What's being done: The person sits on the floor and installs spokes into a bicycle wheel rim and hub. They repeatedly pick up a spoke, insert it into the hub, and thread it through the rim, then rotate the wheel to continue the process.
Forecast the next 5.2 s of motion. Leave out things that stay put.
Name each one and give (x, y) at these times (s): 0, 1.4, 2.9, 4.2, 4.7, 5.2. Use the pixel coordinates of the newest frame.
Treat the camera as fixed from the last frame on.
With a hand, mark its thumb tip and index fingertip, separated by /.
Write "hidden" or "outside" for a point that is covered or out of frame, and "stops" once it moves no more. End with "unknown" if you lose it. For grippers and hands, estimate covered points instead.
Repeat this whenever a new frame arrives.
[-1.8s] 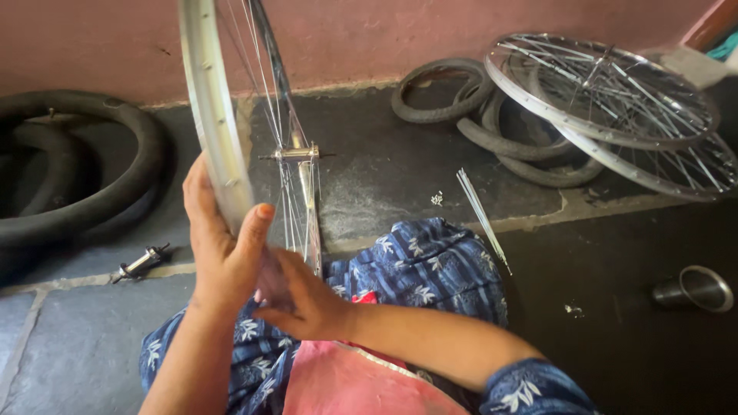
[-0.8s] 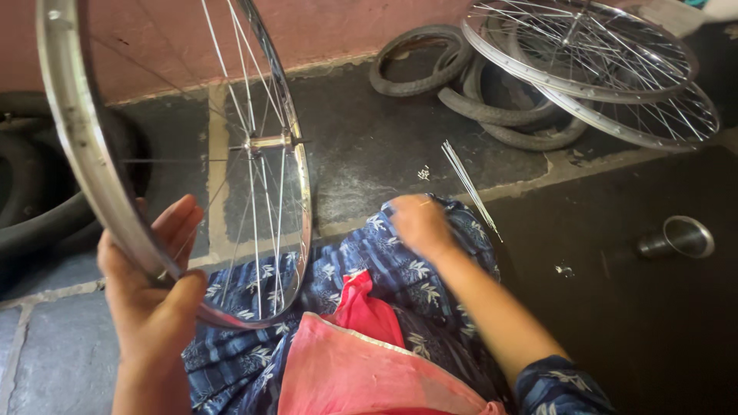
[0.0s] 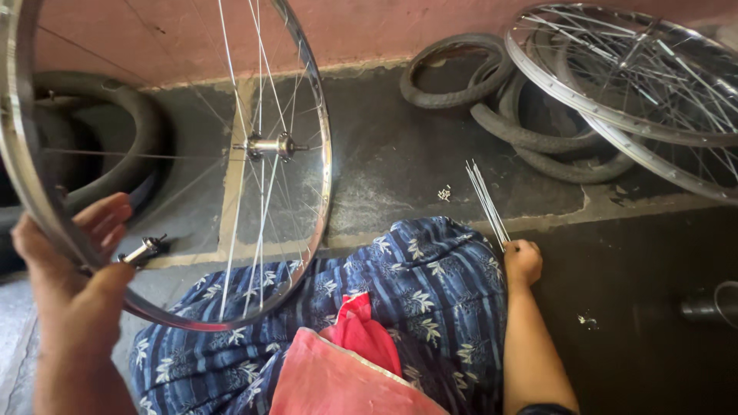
partly spoked silver bicycle wheel: (236, 146) (228, 156) (280, 147) (276, 166) (271, 168) (271, 163)
thin steel spoke: (491, 210) (347, 159) (287, 153) (194, 183) (183, 208) (195, 189)
left hand: (126, 263)/(57, 194) (55, 281)/(43, 224) (173, 251)/(87, 178) (102, 187)/(100, 188) (106, 221)/(111, 227) (167, 201)/(125, 208)
right hand: (507, 238)/(512, 242) (441, 156)/(412, 160) (347, 164)/(333, 153) (337, 179)/(332, 170) (337, 180)/(331, 170) (340, 174)/(334, 167)

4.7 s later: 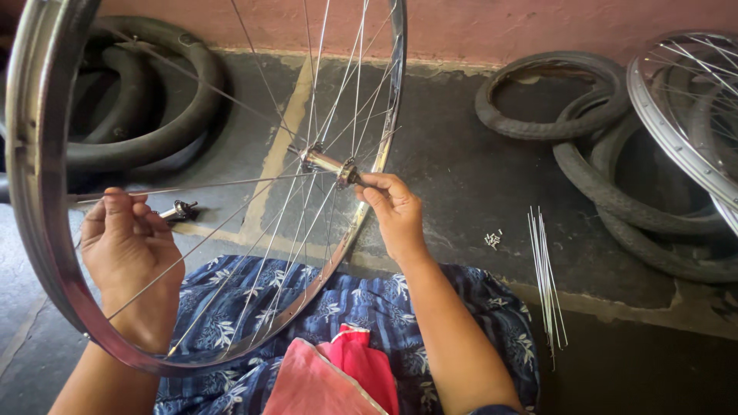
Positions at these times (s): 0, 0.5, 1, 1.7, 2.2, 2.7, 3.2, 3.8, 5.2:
partly spoked silver bicycle wheel: (294, 165) (291, 162) (288, 153) (284, 148) (279, 148) (278, 146) (283, 143) (278, 141) (283, 125)
thin steel spoke: (190, 188) (192, 178) (196, 177) (178, 177) (168, 171) (182, 160) (199, 162) (210, 234) (206, 162)
left hand: (106, 189)/(111, 195) (152, 190)/(116, 184) (154, 161)/(178, 156) (130, 190)/(117, 173) (149, 172)/(97, 175) (139, 157)/(136, 135) (122, 169)/(147, 148) (189, 307)/(184, 269) (111, 232)/(104, 208)
right hand: (366, 191)/(363, 178) (372, 184)/(366, 176) (377, 176)/(371, 167) (369, 170)/(363, 161) (369, 169)/(364, 160) (370, 167)/(364, 158) (370, 166)/(364, 157) (369, 174)/(369, 151) (497, 223)/(497, 223)

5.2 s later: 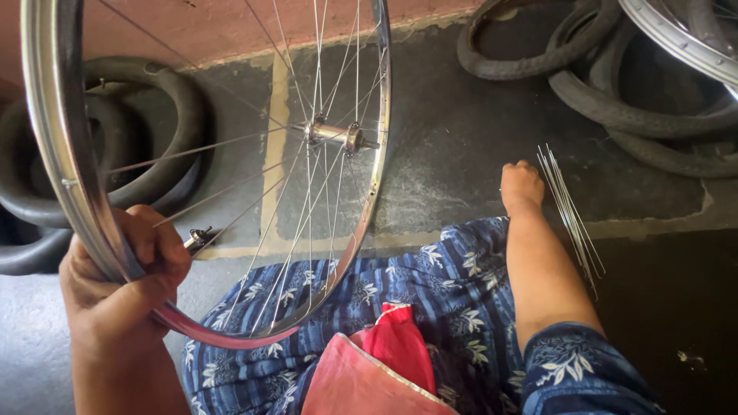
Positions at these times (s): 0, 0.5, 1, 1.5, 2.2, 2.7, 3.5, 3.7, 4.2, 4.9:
partly spoked silver bicycle wheel: (288, 135) (291, 142) (323, 161) (321, 178) (304, 166) (281, 181) (281, 175) stops
thin steel spoke: (225, 191) (259, 191) hidden hidden hidden hidden hidden hidden hidden hidden
small metal spoke nipple: hidden hidden hidden hidden (425, 304) (370, 272) (362, 263) (360, 261) hidden hidden
left hand: (157, 284)/(143, 263) (247, 256)/(236, 236) (369, 272)/(376, 248) (375, 302)/(383, 292) (375, 230)/(384, 227) (380, 229)/(388, 221) (380, 223)/(387, 216) stops
right hand: (511, 174)/(511, 173) (470, 193)/(469, 193) (368, 348)/(371, 338) (391, 397)/(391, 387) (432, 321)/(431, 316) (386, 275)/(371, 271) (375, 264)/(368, 267) (376, 265)/(362, 269) (370, 264)/(357, 260) (380, 255)/(374, 254)

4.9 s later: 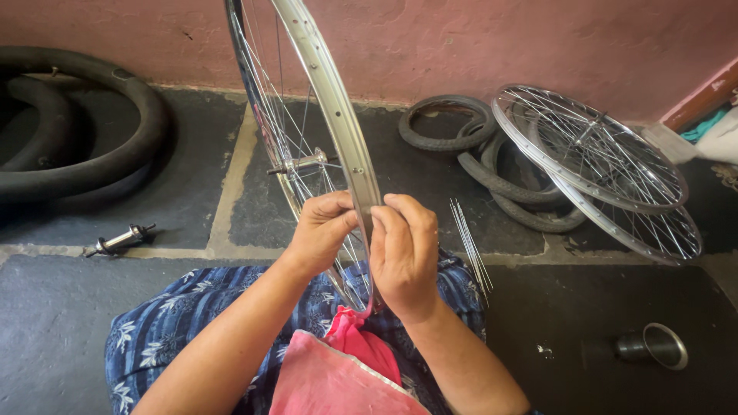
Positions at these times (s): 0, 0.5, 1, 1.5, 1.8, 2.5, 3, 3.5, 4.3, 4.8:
partly spoked silver bicycle wheel: (309, 161) (303, 160) (303, 160) (302, 160) (300, 157) (294, 159) (295, 160) (287, 158) (300, 156) (293, 161)
left hand: (361, 215)/(366, 210) (355, 213)/(361, 208) (354, 213)/(359, 209) (349, 212)/(358, 208) (346, 217)/(356, 204) (368, 258)/(360, 190) (356, 276)/(355, 206) (355, 280)/(351, 213) (356, 278)/(358, 213) (353, 283)/(355, 221)
right hand: (376, 213)/(379, 204) (368, 215)/(369, 207) (367, 215)/(367, 206) (371, 229)/(362, 213) (365, 229)/(358, 209) (357, 228)/(355, 210) (355, 250)/(351, 230) (334, 237)/(337, 223) (272, 74)/(262, 2) (327, 188)/(337, 142)

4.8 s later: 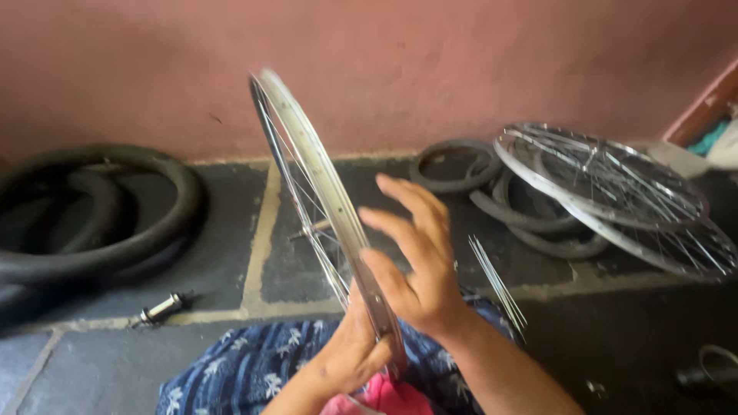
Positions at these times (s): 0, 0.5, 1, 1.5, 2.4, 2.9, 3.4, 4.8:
left hand: (391, 338)/(388, 277) (391, 338)/(380, 271) (395, 343)/(369, 272) (387, 343)/(371, 276) (391, 342)/(380, 279) (389, 341)/(380, 277) (398, 341)/(380, 270) (397, 341)/(392, 280)
right hand: (364, 252)/(371, 211) (385, 308)/(384, 298) (380, 318)/(376, 301) (379, 319)/(374, 304) (380, 321)/(376, 312) (385, 316)/(381, 304) (391, 315)/(387, 302) (366, 308)/(372, 260)

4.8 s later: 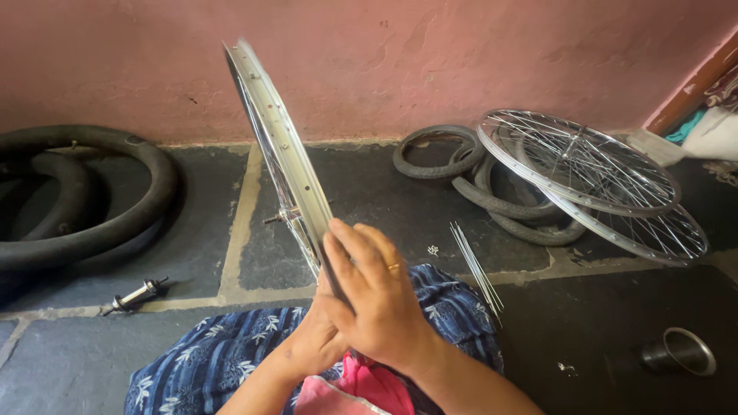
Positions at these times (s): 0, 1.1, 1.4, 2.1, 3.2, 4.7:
partly spoked silver bicycle wheel: (294, 212) (306, 211) (308, 210) (306, 209) (271, 200) (283, 205)
left hand: (366, 324)/(362, 263) (331, 284)/(334, 274) (336, 280)/(340, 271) (342, 268)/(357, 260) (268, 265)/(221, 207) (269, 356)/(239, 322)
right hand: (330, 291)/(336, 242) (354, 283)/(354, 276) (354, 286)/(355, 278) (351, 279)/(356, 265) (245, 356)/(254, 293) (285, 373)/(278, 369)

